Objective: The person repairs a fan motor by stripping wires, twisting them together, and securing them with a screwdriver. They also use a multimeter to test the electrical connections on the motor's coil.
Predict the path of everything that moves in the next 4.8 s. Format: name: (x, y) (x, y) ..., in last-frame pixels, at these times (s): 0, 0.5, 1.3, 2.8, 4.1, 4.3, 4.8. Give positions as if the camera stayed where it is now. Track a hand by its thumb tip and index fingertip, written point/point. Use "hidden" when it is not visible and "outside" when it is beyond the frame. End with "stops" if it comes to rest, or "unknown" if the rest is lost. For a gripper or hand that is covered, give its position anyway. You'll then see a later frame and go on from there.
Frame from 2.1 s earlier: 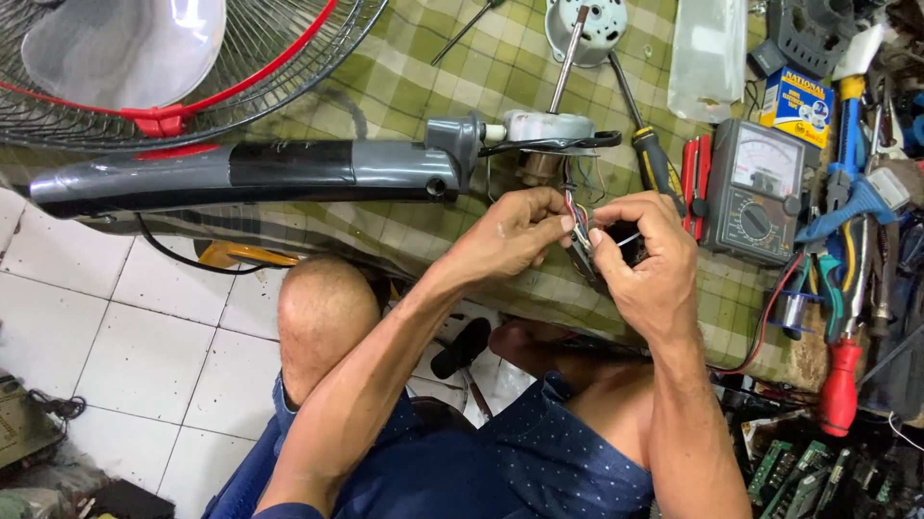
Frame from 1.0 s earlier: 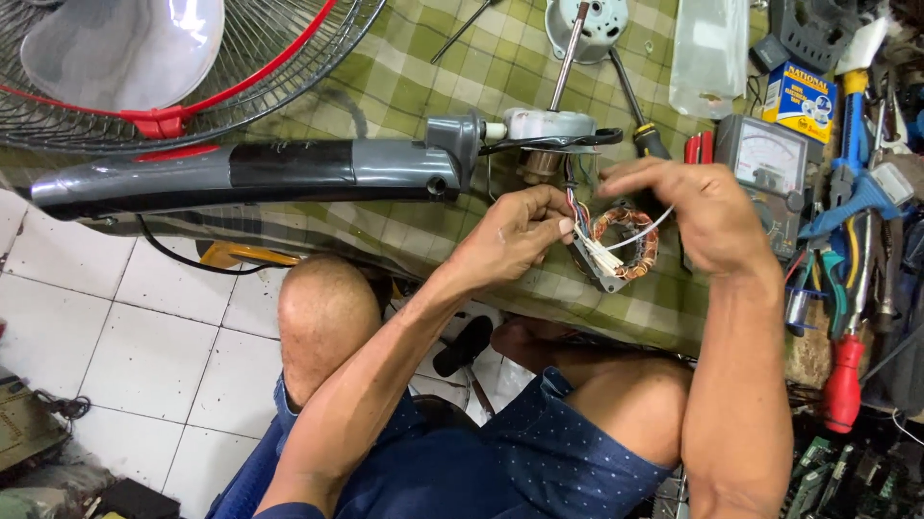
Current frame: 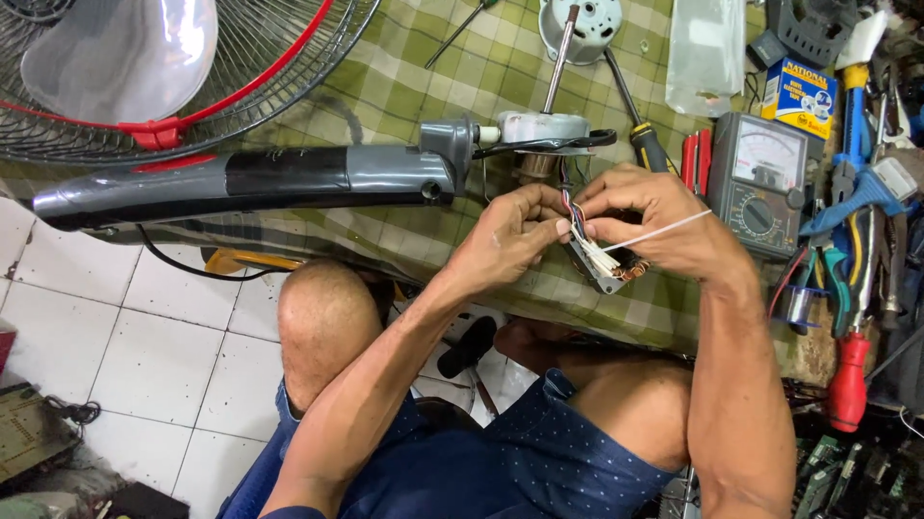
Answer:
left hand: (565, 225)/(572, 212) (562, 217)/(570, 210) (582, 206)/(576, 215) (565, 221)/(589, 215) (575, 215)/(586, 210) (575, 216)/(587, 205) (567, 228)/(564, 208)
right hand: (580, 229)/(570, 223) (583, 227)/(586, 226) (596, 221)/(603, 223) (600, 224)/(606, 221) (595, 215)/(596, 214) (608, 213)/(597, 204) (590, 221)/(592, 199)

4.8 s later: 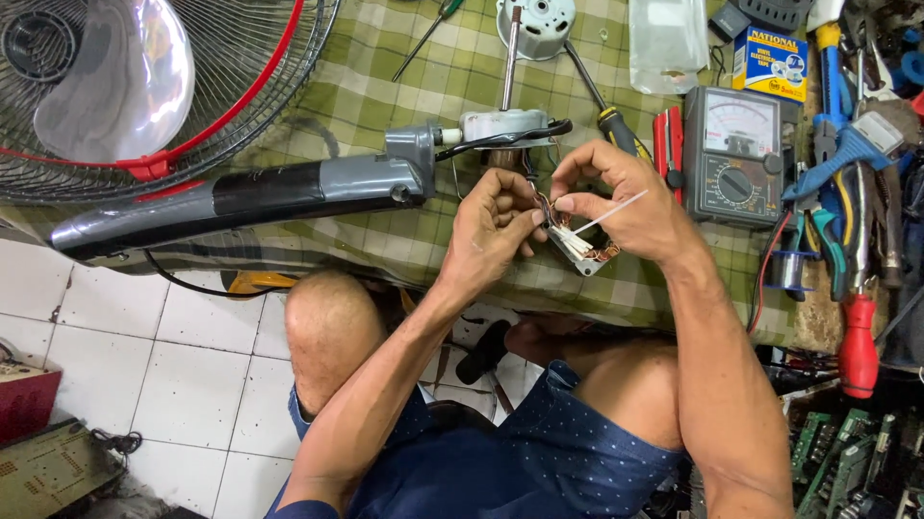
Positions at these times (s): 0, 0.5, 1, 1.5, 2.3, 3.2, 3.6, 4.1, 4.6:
copper-wound motor stator with lead wires: (585, 235) (585, 235) (586, 231) (583, 225) (596, 226) (606, 229) (601, 230) stops
yellow and black pliers: (840, 196) (840, 196) (840, 196) (840, 196) (840, 196) hidden hidden (859, 179) hidden
blue-handled brush: (850, 148) (850, 148) (850, 148) (850, 148) (850, 148) (871, 149) (920, 160) hidden hidden
left hand: (537, 214)/(532, 195) (538, 214)/(532, 197) (540, 217)/(532, 207) (534, 216)/(533, 200) (555, 207)/(557, 206) (576, 200)/(569, 206) (560, 192)/(556, 212) stops
right hand: (554, 204)/(554, 183) (559, 204)/(556, 178) (587, 264)/(591, 236) (570, 247)/(583, 242) (902, 257)/(908, 246) (817, 158)/(829, 149) (866, 181)/(882, 182) (842, 178)/(870, 194) unknown

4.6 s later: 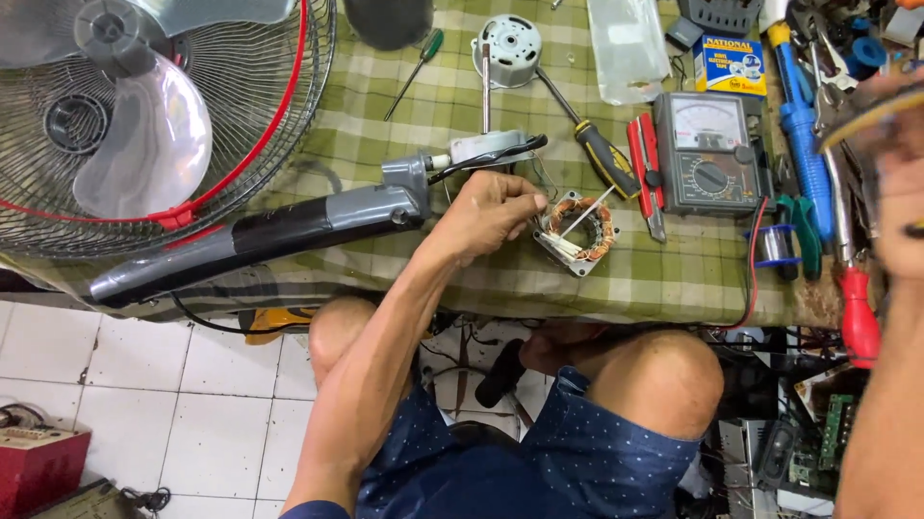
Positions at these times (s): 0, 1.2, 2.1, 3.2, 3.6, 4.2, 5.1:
left hand: (546, 200)/(542, 218) (542, 201)/(544, 213) (543, 201)/(542, 211) (541, 198)/(543, 210) (538, 204)/(543, 209) (542, 206)/(553, 202) (541, 205)/(535, 202)

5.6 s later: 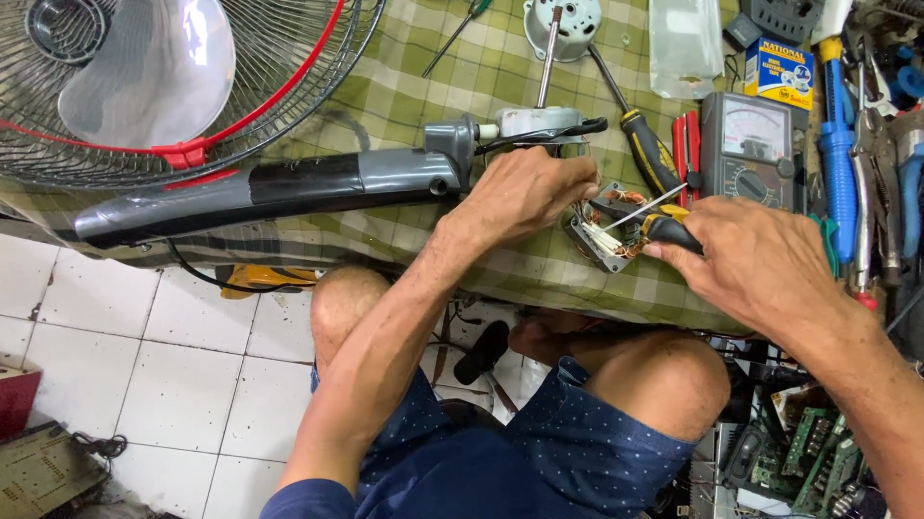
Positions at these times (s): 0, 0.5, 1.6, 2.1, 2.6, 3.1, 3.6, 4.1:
copper-wound motor stator with lead wires: (611, 226) (609, 226) (607, 226) (608, 226) (607, 226) (607, 227) (610, 225) (639, 231)
yellow and black pliers: (657, 222) (652, 220) (653, 219) (654, 218) (652, 219) (653, 219) (719, 202) (821, 217)
left hand: (590, 186)/(572, 189) (592, 186)/(570, 188) (593, 186)/(578, 184) (593, 186)/(579, 182) (593, 187)/(576, 186) (592, 186)/(575, 185) (585, 173)/(573, 187) (574, 173)/(564, 199)
right hand: (653, 255)/(712, 255) (647, 253)/(698, 245) (650, 255)/(706, 242) (651, 255)/(705, 238) (651, 253)/(702, 235) (655, 253)/(701, 231) (707, 235)/(746, 235) (799, 230)/(845, 230)

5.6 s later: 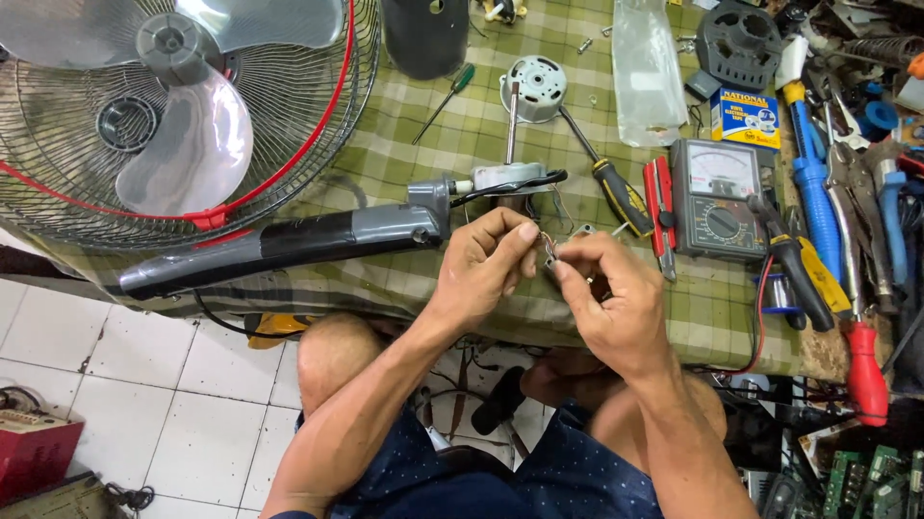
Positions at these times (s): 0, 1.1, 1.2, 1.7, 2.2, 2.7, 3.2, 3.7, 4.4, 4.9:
copper-wound motor stator with lead wires: (583, 259) (608, 265) (608, 265) (586, 261) (585, 263) (593, 264) stops
red and black multimeter probes: hidden hidden hidden hidden hidden (766, 485) (768, 463) (808, 479) (611, 348) (649, 333)
left hand: (528, 226)/(541, 239) (523, 231)/(534, 239) (525, 226)/(531, 240) (522, 207)/(527, 210) (511, 202)/(513, 204) (509, 204)/(506, 201) (517, 214)/(512, 207) (547, 243)/(545, 225) (562, 254)/(554, 247) (579, 266)/(571, 264)
right hand: (561, 254)/(555, 258) (767, 304)/(737, 320) (808, 358)/(781, 372) (716, 370)/(697, 361) (855, 421)/(807, 430) (784, 491)/(767, 455) (768, 457)/(761, 435) (826, 498)/(779, 442) (567, 336)/(565, 314) (610, 314)/(617, 294)

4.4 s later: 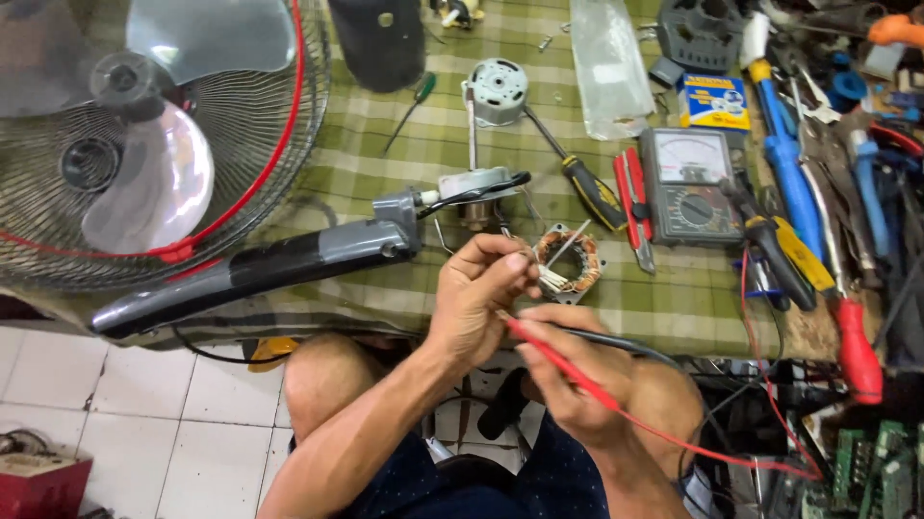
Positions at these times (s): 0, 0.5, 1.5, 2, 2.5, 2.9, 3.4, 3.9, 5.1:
red and black multimeter probes: (573, 353) (610, 334) (602, 326) (611, 331) (607, 325) (610, 327) (670, 350) (735, 472) hidden
left hand: (522, 260)/(514, 253) (539, 271)/(532, 269) (544, 278)/(536, 274) (545, 280)/(538, 275) (546, 280)/(537, 273) (548, 282)/(540, 276) (541, 270)/(537, 264) (556, 88)/(574, 86) (496, 247)/(495, 234)
right hand: (529, 344)/(524, 322) (570, 318)/(576, 297) (562, 301)/(572, 287) (572, 313)/(577, 291) (565, 304)/(574, 289) (568, 303)/(576, 288) (640, 339)/(637, 319) (709, 454)/(701, 455) (518, 267)/(515, 244)

